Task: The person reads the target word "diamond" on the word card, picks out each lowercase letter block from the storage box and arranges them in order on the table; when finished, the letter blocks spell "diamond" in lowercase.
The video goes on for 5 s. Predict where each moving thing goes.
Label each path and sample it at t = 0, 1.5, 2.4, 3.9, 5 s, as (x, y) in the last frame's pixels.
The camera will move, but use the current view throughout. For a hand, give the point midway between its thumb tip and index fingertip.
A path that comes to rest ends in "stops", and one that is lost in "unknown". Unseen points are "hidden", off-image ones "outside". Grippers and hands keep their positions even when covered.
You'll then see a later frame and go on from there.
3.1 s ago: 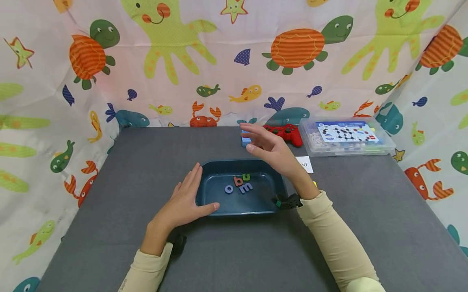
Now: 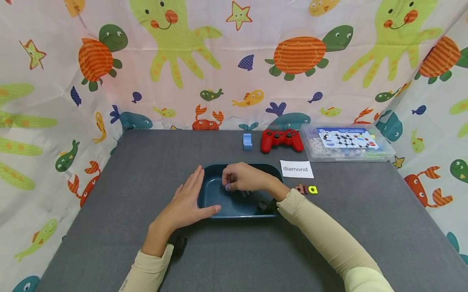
purple letter o block: (228, 187) (274, 165) (310, 175) (322, 188) (322, 189)
right hand: (227, 186) (273, 166) (308, 176) (322, 189) (321, 189)

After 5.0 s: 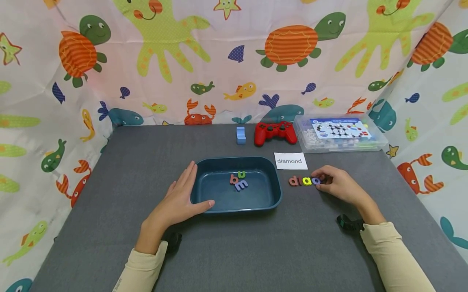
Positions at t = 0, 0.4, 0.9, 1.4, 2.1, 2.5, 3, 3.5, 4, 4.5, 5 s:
purple letter o block: (316, 181) (320, 179) (314, 170) (251, 164) (251, 181) hidden hidden hidden (254, 182) stops
purple letter m block: (241, 185) (241, 185) (241, 185) (241, 185) (241, 185) (238, 188) (237, 183) (237, 177) (236, 170) (258, 164) (280, 162)
right hand: (315, 182) (318, 180) (311, 170) (252, 167) (252, 181) (240, 185) (237, 189) (235, 188) (237, 172) (259, 166) (281, 164)

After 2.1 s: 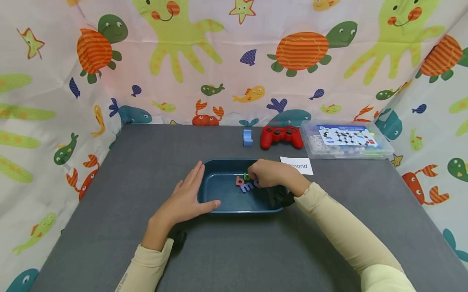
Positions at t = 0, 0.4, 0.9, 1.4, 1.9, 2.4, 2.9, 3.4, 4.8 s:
purple letter m block: (246, 187) (244, 190) (244, 184) (244, 178) (244, 172) (266, 167) (287, 166) (310, 169) (327, 185)
right hand: (258, 184) (246, 187) (244, 191) (242, 189) (245, 174) (267, 168) (288, 167) (309, 168) (328, 184)

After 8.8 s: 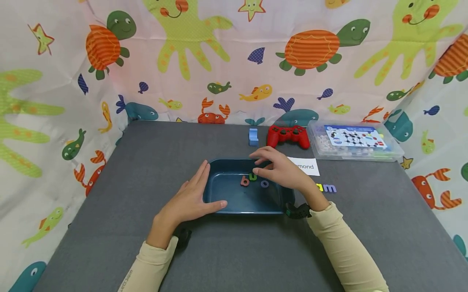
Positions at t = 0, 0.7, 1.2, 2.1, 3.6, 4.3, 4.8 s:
purple letter o block: (265, 184) (260, 185) (257, 186) (257, 188) (287, 166) (319, 172) (339, 179)
right hand: (253, 164) (254, 180) (255, 184) (256, 189) (286, 166) (317, 172) (336, 178)

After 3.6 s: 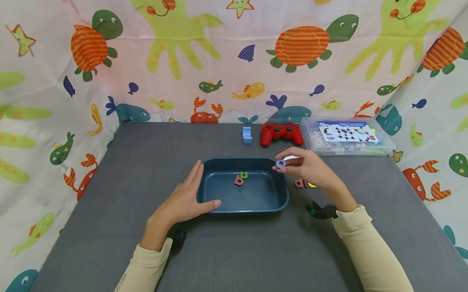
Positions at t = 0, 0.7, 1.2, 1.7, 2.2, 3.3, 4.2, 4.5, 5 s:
purple letter o block: (281, 164) (312, 168) (332, 174) (338, 182) (334, 182) stops
right hand: (279, 164) (310, 169) (329, 174) (335, 181) (333, 182) (333, 180) (323, 134) (300, 130) (254, 139)

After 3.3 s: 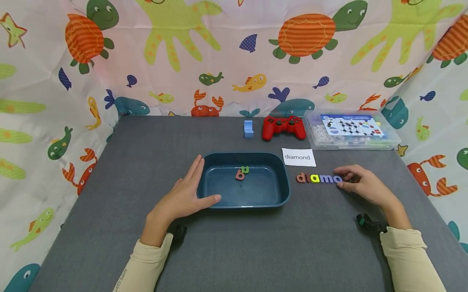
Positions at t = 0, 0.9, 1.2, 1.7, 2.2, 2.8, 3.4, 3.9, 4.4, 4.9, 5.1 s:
green letter n block: (245, 170) (245, 170) (245, 170) (245, 170) (245, 170) (245, 170) (245, 170) (246, 178) stops
right hand: (336, 176) (327, 129) (304, 125) (256, 134) (242, 144) (241, 158) (244, 168) (245, 174) (243, 177) (246, 182) (247, 182)

